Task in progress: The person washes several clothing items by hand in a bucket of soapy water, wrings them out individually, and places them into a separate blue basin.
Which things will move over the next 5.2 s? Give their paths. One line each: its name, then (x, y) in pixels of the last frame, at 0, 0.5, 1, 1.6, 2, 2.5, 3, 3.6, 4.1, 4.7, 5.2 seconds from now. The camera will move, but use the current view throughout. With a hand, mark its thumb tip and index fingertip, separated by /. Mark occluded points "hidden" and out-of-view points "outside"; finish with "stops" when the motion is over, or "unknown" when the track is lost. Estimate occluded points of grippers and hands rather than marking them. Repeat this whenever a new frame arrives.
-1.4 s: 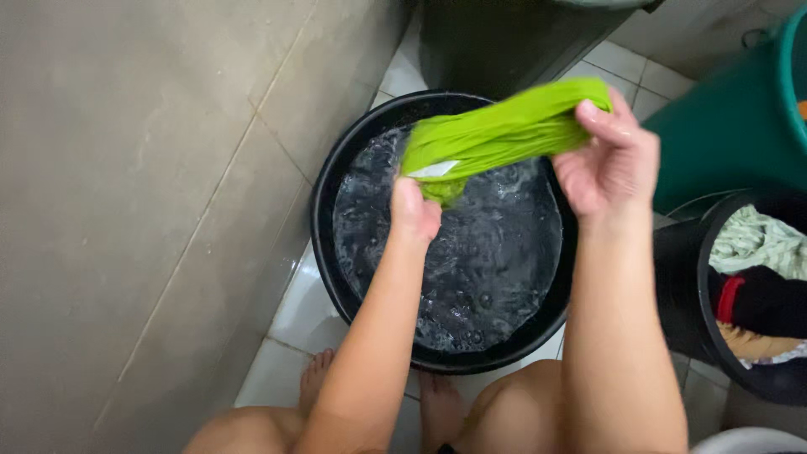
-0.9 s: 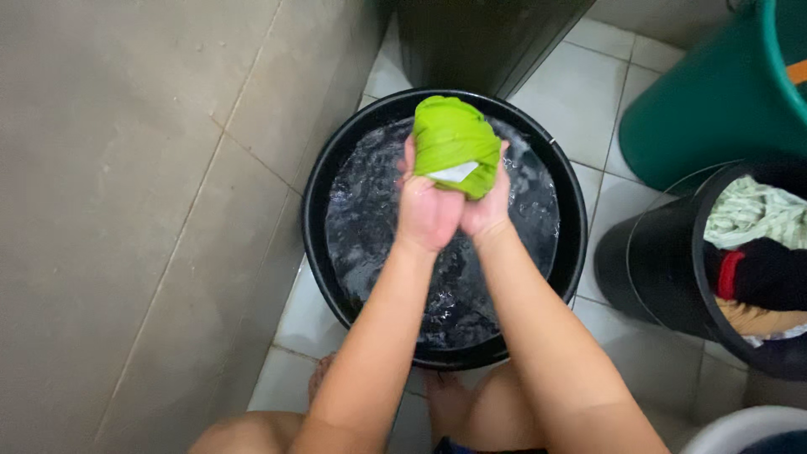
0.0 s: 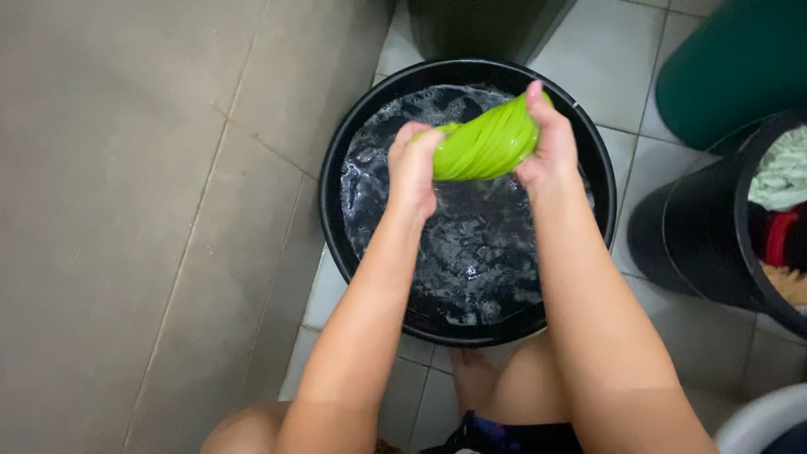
lime green garment: (484, 143) (486, 172) (465, 196) (421, 171) (468, 150) (475, 176) (467, 199) (450, 240) (444, 237) (572, 160) outside
left hand: (437, 136)/(439, 132) (494, 241)/(507, 234) (456, 170)/(481, 193) (398, 131)/(430, 124) (409, 132)/(411, 131) (496, 175)/(479, 168) (511, 269)/(508, 258) (498, 281)/(505, 266) (484, 252)/(503, 241) (524, 109)/(539, 132) outside
right hand: (535, 85)/(516, 88) (466, 160)/(465, 147) (431, 161)/(445, 144) (396, 168)/(404, 136) (497, 92)/(499, 76) (466, 135)/(454, 148) (432, 179)/(413, 178) (417, 200)/(412, 205) (416, 195)/(418, 192) (645, 110)/(628, 97) outside

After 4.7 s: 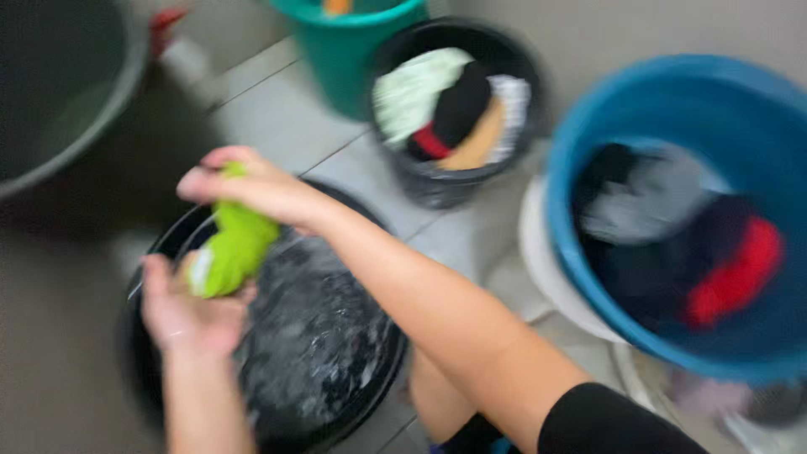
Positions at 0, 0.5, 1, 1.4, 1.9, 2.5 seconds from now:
lime green garment: (235, 237) outside (779, 288) (692, 296) stops
black garment with red band: (456, 108) (456, 108) (456, 108) (423, 121) (431, 125) (425, 84)
tan garment: (479, 139) (479, 139) (479, 139) (479, 139) (479, 139) (452, 122)
left hand: (146, 257)/(199, 243) (553, 157)/(526, 111) (489, 188)/(472, 157) (384, 206)/(358, 177) (320, 250)/(305, 235) (314, 235)/(303, 223)
right hand: (203, 189)/(209, 178) (766, 100)/outside (711, 270)/(729, 242) (434, 85)/(440, 62) (423, 98)/(480, 97) (451, 99)/(475, 87)

